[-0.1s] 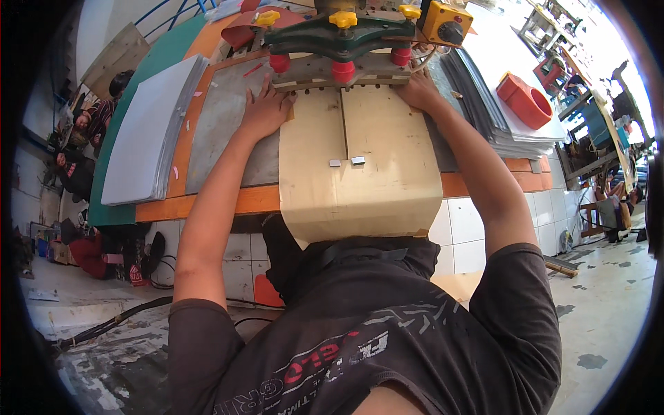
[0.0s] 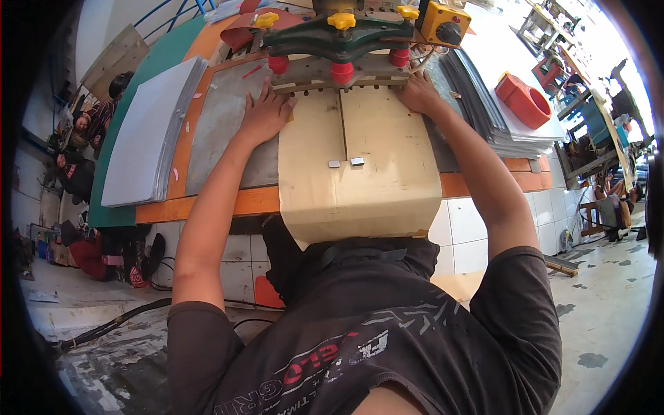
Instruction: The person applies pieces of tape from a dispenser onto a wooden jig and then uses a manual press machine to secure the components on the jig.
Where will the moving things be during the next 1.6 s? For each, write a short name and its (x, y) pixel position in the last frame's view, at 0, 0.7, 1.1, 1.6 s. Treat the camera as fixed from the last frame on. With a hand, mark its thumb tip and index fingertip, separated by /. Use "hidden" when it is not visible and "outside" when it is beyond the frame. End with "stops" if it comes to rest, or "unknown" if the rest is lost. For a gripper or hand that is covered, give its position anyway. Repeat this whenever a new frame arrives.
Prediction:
left hand: (289, 103)/(285, 93) (288, 140)/(277, 113) (284, 148)/(275, 126) (285, 147)/(274, 125)
right hand: (391, 84)/(394, 60) (407, 115)/(417, 97) (508, 105)/(513, 89) (535, 116)/(544, 108)

